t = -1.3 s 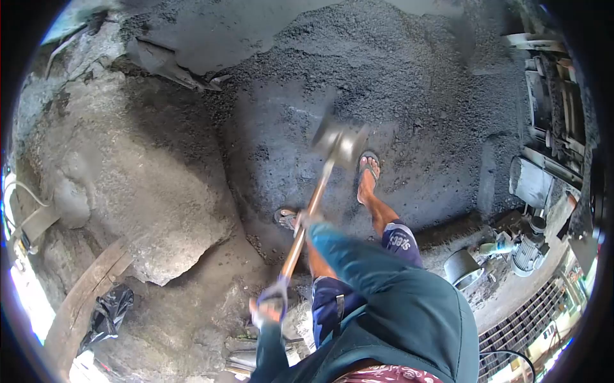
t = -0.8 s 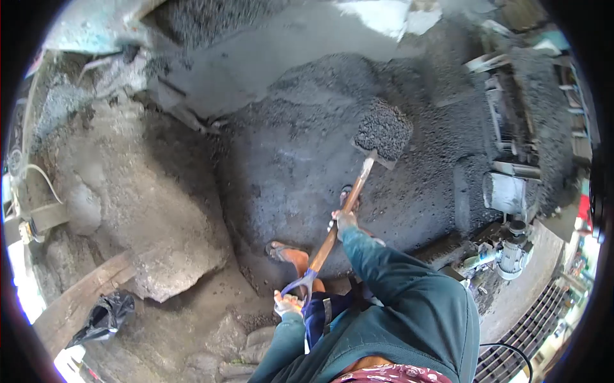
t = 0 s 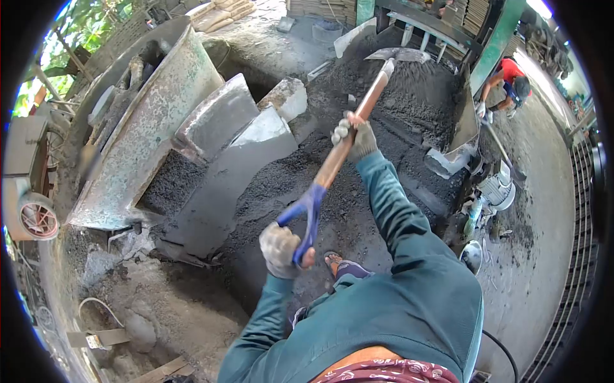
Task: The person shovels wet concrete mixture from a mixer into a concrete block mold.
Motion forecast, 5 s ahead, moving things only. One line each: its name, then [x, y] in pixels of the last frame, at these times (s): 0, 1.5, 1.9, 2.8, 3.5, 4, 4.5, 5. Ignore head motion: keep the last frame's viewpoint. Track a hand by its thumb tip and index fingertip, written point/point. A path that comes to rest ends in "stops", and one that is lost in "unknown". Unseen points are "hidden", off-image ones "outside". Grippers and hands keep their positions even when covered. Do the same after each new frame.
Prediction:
shovel with wooden shaft and blue handle: [360, 117] [299, 262] [303, 262] [299, 313] [305, 353] [289, 330] [276, 278] [265, 253]
left hand: [311, 249]/[298, 243] [266, 260]/[271, 264] [264, 276]/[266, 276] [282, 316]/[286, 317] [295, 358]/[296, 355] [277, 336]/[280, 334] [260, 275]/[263, 278] [253, 240]/[254, 243]
right hand: [349, 115]/[350, 117] [384, 96]/[398, 96] [387, 102]/[394, 95] [310, 256]/[305, 253] outside [318, 270]/[300, 253] [334, 231]/[326, 211] [308, 251]/[321, 228]

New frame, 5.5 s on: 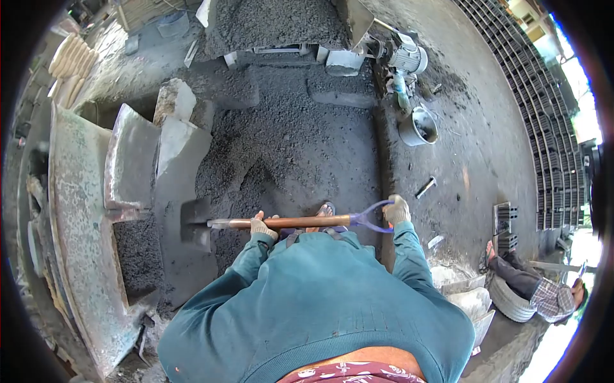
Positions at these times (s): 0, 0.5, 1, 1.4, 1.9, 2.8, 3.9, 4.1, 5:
shovel with wooden shaft and blue handle: [278, 223] [289, 203] [290, 183] [277, 156] [258, 167] [330, 171] [333, 85] [322, 71] [345, 56]
left hand: [258, 213]/[260, 216] [256, 181]/[262, 190] [274, 158]/[276, 166] [255, 134]/[257, 140] [277, 151]/[279, 157] [345, 153]/[341, 152] [339, 67]/[333, 70] [330, 60]/[324, 59] [359, 45]/[354, 46]
right hand: [388, 206]/[392, 199] [390, 221]/[388, 222] [381, 240]/[383, 239] [365, 211]/[369, 212] [356, 206]/[357, 212] [359, 260]/[356, 259] [406, 229]/[402, 232] [405, 216]/[401, 219] [427, 190]/[424, 191]

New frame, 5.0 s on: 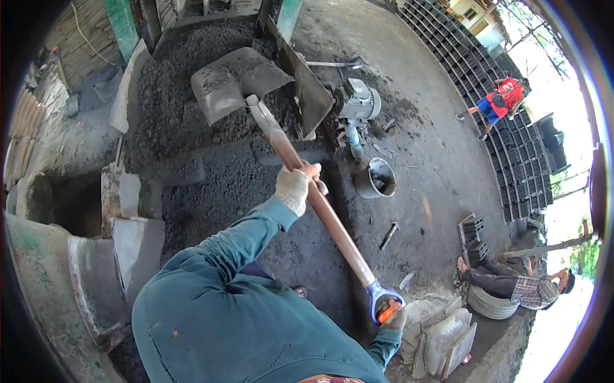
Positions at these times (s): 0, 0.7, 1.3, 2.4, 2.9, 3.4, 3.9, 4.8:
shovel with wooden shaft and blue handle: [297, 170] [308, 213] [271, 132] [198, 116] [269, 128] [248, 305] outside [252, 300]
left hand: [316, 166]/[310, 167] [307, 199]/[316, 210] [245, 84]/[261, 101] [178, 97]/[211, 92] [253, 101]/[257, 110] [221, 290]/[226, 291] [162, 375]/[161, 367] [231, 293]/[239, 294]
right hand: [395, 300]/[391, 299] [387, 329]/[380, 331] [345, 251]/[332, 247] unknown

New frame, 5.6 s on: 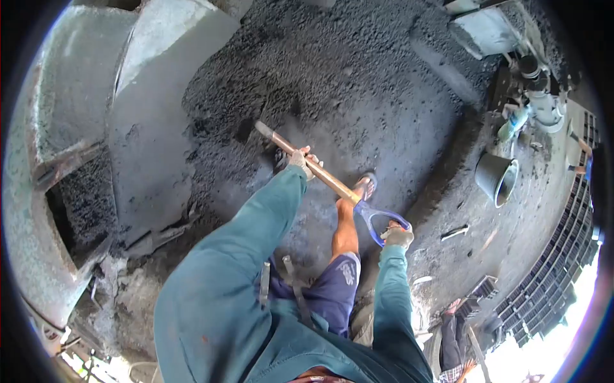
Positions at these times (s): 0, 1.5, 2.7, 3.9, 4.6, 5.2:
shovel with wooden shaft and blue handle: [305, 161] [400, 227] [400, 148] [312, 204] [474, 253] hidden
left hand: [304, 148]/[304, 150] [413, 229]/[411, 232] [470, 174]/[457, 174] [311, 188]/[308, 190] [503, 257]/[486, 266] unknown
right hand: [390, 224]/[395, 220] [442, 321]/[439, 321] [412, 253]/[414, 253] [382, 253]/[384, 251] [438, 323]/[440, 320] [414, 357]/[421, 360]

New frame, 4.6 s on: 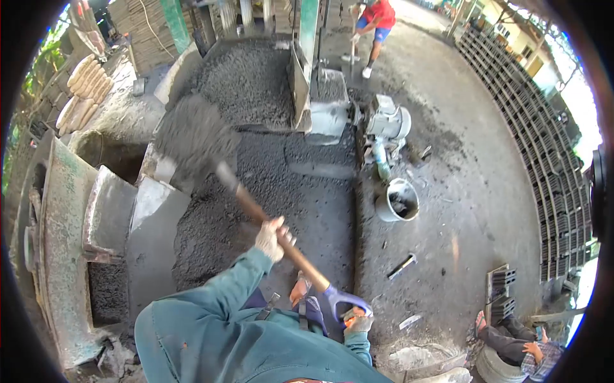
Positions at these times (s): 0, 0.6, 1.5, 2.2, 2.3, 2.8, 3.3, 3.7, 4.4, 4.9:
shovel with wooden shaft and blue handle: [271, 228] [241, 171] [201, 281] [259, 291] [273, 293] [239, 299] [265, 307] [281, 285] [234, 155] [193, 271]
left hand: [281, 217]/[276, 227] [254, 170]/[254, 183] [206, 273]/[206, 278] [263, 285]/[266, 287] [282, 286]/[284, 288] [241, 294]/[241, 294] [255, 298]/[264, 303] [279, 267]/[280, 273] [245, 139]/[245, 146] [172, 256]/[177, 262]
right hand: [355, 308]/[358, 307] [285, 304]/[285, 300] [237, 274]/[235, 270] [337, 283]/[337, 280] [351, 292]/[352, 290] [282, 306]/[281, 300] [365, 312]/[365, 305] [378, 338]/[378, 337] [289, 283]/[287, 278] [313, 285]/[315, 277]

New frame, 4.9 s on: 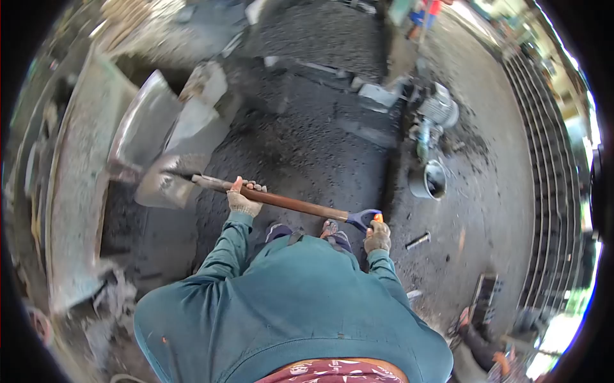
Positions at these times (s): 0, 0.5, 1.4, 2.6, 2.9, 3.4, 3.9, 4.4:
shovel with wooden shaft and blue handle: [257, 196] [246, 218] [328, 209] [357, 283] [361, 279] [322, 280] [285, 277] [302, 273]
flat metal scraper blade: [413, 294] [413, 294] [413, 294] [416, 293] [406, 274] [381, 259] [366, 250] [380, 250]
left hand: [239, 177]/[243, 184] [210, 212]/[217, 214] [349, 205]/[351, 198] [356, 294]/[355, 288] [363, 287]/[359, 283] [329, 283]/[324, 285] [296, 284]/[294, 278] [310, 282]/[311, 275]
right hand: [369, 231]/[373, 223] [362, 202]/[370, 190] [334, 314]/[331, 313] [412, 294]/[414, 299] [405, 283]/[404, 282] [378, 280]/[382, 273] [361, 270]/[367, 262] [381, 276]/[387, 266]

